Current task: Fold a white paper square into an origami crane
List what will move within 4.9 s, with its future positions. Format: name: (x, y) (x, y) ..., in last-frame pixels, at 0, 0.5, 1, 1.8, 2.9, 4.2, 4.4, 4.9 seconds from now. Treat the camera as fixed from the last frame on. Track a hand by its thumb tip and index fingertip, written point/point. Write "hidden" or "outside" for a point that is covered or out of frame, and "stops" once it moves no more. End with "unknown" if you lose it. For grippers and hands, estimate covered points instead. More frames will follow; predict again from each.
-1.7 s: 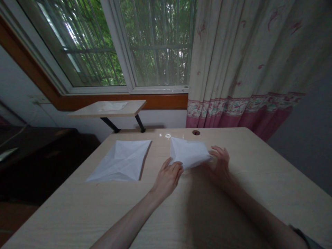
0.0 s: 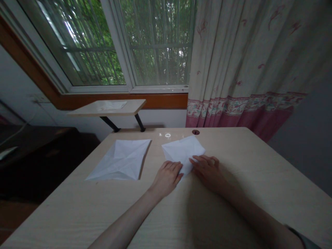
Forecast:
white origami paper square: (184, 153) (182, 157) (182, 159) stops
left hand: (183, 173)/(185, 167) (186, 179)/(185, 173) (184, 175)/(185, 173) (186, 180)/(188, 170) (186, 180)/(187, 170) (186, 178)/(187, 171) stops
right hand: (198, 168)/(191, 161) (200, 171)/(189, 163) (200, 173)/(189, 171) (203, 172)/(192, 170) (202, 170)/(191, 168) (197, 166)/(197, 168) (197, 167)/(198, 169) (196, 170)/(198, 173)

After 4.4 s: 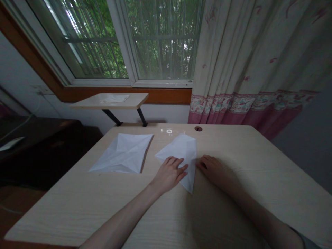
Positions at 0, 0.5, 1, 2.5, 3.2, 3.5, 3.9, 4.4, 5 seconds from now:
right hand: (199, 163)/(199, 165) (197, 167)/(199, 170) (197, 172)/(199, 177) (196, 190)/(199, 194) (198, 168)/(193, 169) (202, 165)/(196, 164) (202, 165)/(197, 165) (201, 165)/(196, 166) (204, 166)/(198, 156)

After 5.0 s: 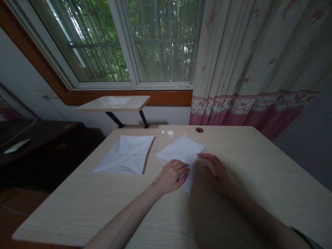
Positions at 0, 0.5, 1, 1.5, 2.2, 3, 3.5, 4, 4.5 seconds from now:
white origami paper square: (184, 156) (186, 156) (186, 156) (187, 154) (187, 155) (187, 155) (188, 154) (191, 157) (194, 158)
left hand: (187, 175)/(191, 173) (188, 177)/(191, 176) (193, 192)/(190, 175) (184, 165)/(180, 167) (182, 168)/(194, 160) (180, 169)/(193, 164) (180, 166)/(188, 161) (180, 167)/(186, 160) (184, 172)/(189, 168)
right hand: (205, 167)/(200, 157) (199, 170)/(197, 169) (201, 166)/(200, 170) (202, 163)/(202, 166) (201, 164)/(199, 163) (200, 167)/(194, 162) (200, 169)/(195, 165) (198, 173)/(193, 167) (200, 172)/(195, 170)

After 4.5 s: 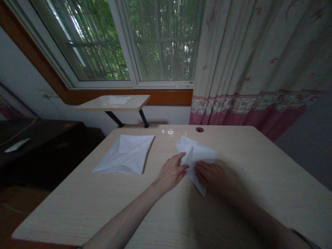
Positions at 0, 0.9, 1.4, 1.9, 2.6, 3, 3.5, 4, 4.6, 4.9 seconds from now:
left hand: (184, 172)/(189, 167) (184, 169)/(186, 167) (181, 165)/(181, 164) (180, 165)/(180, 164) (180, 165)/(179, 164) (182, 170)/(180, 168) (185, 177)/(178, 177) (189, 190)/(179, 182) (191, 199)/(181, 186) (190, 179)/(183, 181)
right hand: (200, 172)/(194, 169) (199, 173)/(191, 169) (198, 173)/(190, 168) stops

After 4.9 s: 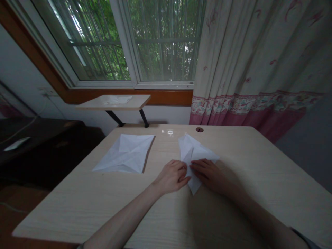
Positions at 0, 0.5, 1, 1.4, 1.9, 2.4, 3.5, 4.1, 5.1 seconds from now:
white origami paper square: (194, 158) (194, 159) (194, 157) (194, 157) (192, 156) (191, 155) stops
left hand: (190, 179)/(183, 181) (187, 172)/(185, 173) (187, 171)/(188, 169) (193, 184)/(194, 175) (193, 187)/(195, 179) (191, 175)/(190, 168) (184, 167)/(183, 168) (179, 162)/(179, 164) (183, 166)/(186, 163)
right hand: (197, 172)/(188, 166) (197, 172)/(188, 167) (200, 168)/(192, 163) (201, 168)/(193, 162) (201, 168)/(195, 162) (201, 167)/(194, 162) (199, 171)/(196, 167) (203, 158)/(204, 160) (203, 164)/(198, 160)

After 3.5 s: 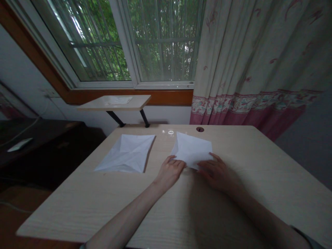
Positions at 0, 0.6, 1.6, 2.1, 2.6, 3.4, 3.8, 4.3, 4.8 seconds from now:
white origami paper square: (192, 151) (192, 152) (192, 152) (190, 154) (189, 155) (186, 158) stops
left hand: (185, 166)/(184, 167) (180, 161)/(180, 163) (184, 166)/(186, 163) (186, 173)/(192, 168) (188, 173)/(191, 167) (191, 178)/(194, 170) (190, 178)/(192, 170) (188, 175)/(191, 168) (188, 175)/(191, 168)
right hand: (200, 170)/(197, 167) (204, 158)/(205, 159) (204, 163)/(199, 160) (203, 165)/(198, 157) (202, 166)/(198, 158) (201, 163)/(200, 154) (200, 162)/(201, 153) (204, 161)/(203, 161) (202, 163)/(202, 164)

